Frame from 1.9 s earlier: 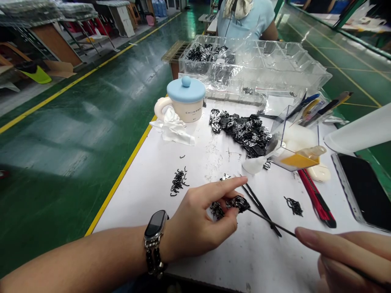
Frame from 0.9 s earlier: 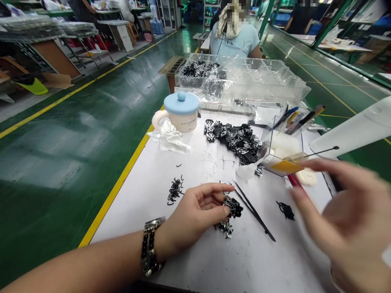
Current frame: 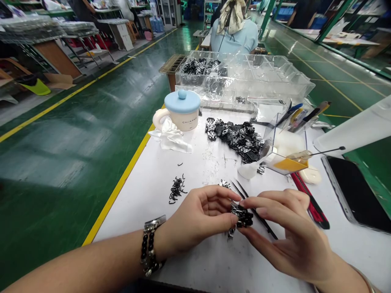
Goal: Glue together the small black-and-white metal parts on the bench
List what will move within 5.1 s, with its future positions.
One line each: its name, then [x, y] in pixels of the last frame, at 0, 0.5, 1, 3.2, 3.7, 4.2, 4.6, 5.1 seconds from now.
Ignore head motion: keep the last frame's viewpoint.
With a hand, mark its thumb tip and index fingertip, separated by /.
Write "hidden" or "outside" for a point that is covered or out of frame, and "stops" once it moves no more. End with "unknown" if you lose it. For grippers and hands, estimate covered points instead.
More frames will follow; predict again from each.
black-and-white metal ornament: [242, 216] [241, 220] [242, 216] hidden hidden [241, 240] [243, 237] [243, 241]
left hand: [241, 221]/[240, 202] [243, 223]/[238, 208] [242, 215]/[237, 196] [220, 157]/[242, 211] unknown
right hand: [251, 218]/[257, 215] [249, 223]/[257, 227] [249, 220]/[259, 210] unknown

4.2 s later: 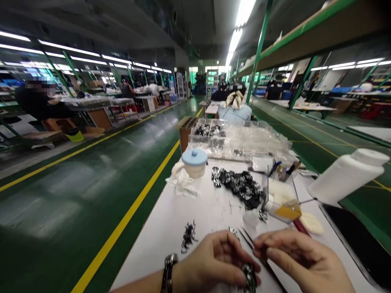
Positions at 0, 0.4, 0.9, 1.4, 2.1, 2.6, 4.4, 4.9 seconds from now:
black-and-white metal ornament: [249, 277] [249, 272] [250, 277] [251, 278] [252, 285] [253, 292] hidden hidden
left hand: [247, 290]/[242, 259] [247, 279]/[248, 257] [248, 281]/[248, 261] [248, 283]/[248, 263] outside/[248, 270] outside/[249, 283] unknown
right hand: [265, 255]/[264, 252] [258, 263]/[264, 264] [254, 267]/[258, 269] [259, 266]/[254, 268] [254, 274]/[256, 274] [257, 291]/[246, 286] unknown

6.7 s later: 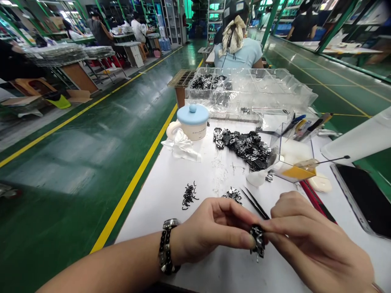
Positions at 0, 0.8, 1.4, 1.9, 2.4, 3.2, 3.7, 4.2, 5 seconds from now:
black-and-white metal ornament: [258, 240] [261, 248] [263, 257] [264, 257] [251, 224] [252, 224] [254, 232] [254, 231] [254, 221]
tiny curved black metal piece: hidden hidden hidden hidden hidden hidden [267, 218] [258, 217] [262, 221]
left hand: [255, 248]/[252, 225] [257, 265]/[254, 234] [258, 279]/[255, 244] [259, 270]/[254, 241] [245, 220]/[251, 212] [250, 220]/[252, 210] [250, 229]/[259, 215] [252, 231]/[259, 213] [255, 222]/[253, 206]
right hand: [272, 228]/[264, 228] [267, 239]/[265, 237] [267, 254]/[256, 245] [264, 250]/[255, 251] [336, 234]/[331, 228] [302, 221]/[303, 222] [270, 214]/[269, 217] [270, 223]/[267, 229] [266, 226]/[269, 234]

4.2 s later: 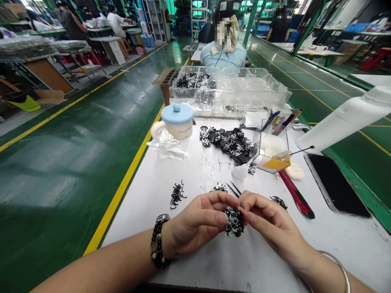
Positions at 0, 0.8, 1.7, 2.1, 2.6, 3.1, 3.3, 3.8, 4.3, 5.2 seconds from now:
black-and-white metal ornament: [234, 221] [234, 212] [233, 208] [234, 209] [233, 205] [241, 213] [238, 219] [234, 222] [233, 211] [233, 209]
left hand: [229, 221]/[238, 204] [234, 213]/[234, 199] [234, 208]/[233, 198] [235, 209]/[234, 199] [230, 205]/[231, 195] [233, 232]/[245, 198] [231, 229]/[247, 211] [228, 224]/[241, 222] [226, 219]/[237, 215] [231, 221]/[236, 216]
right hand: [249, 212]/[247, 218] [245, 215]/[248, 222] [246, 215]/[245, 217] [247, 214]/[245, 218] [248, 217]/[243, 198] [244, 217]/[241, 209] [240, 220]/[238, 213] [236, 221]/[236, 216] [233, 223]/[229, 203] [232, 218]/[226, 204]

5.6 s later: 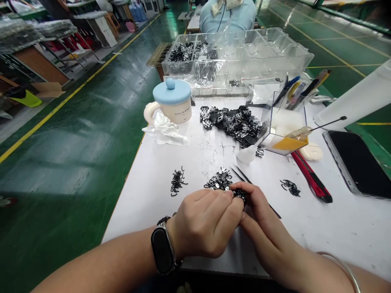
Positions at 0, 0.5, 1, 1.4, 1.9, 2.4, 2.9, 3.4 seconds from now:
left hand: [237, 214]/[242, 205] [243, 216]/[246, 205] [242, 215]/[244, 203] [242, 218]/[245, 204] [238, 202]/[240, 193] [243, 191]/[236, 189] [249, 195]/[240, 192] [248, 204]/[239, 196]
right hand: [241, 208]/[233, 188] [242, 213]/[237, 188] [245, 211]/[240, 185] [247, 211]/[240, 185] [250, 201]/[240, 187] [240, 205]/[236, 182] [241, 208]/[238, 189] [241, 211]/[239, 194]

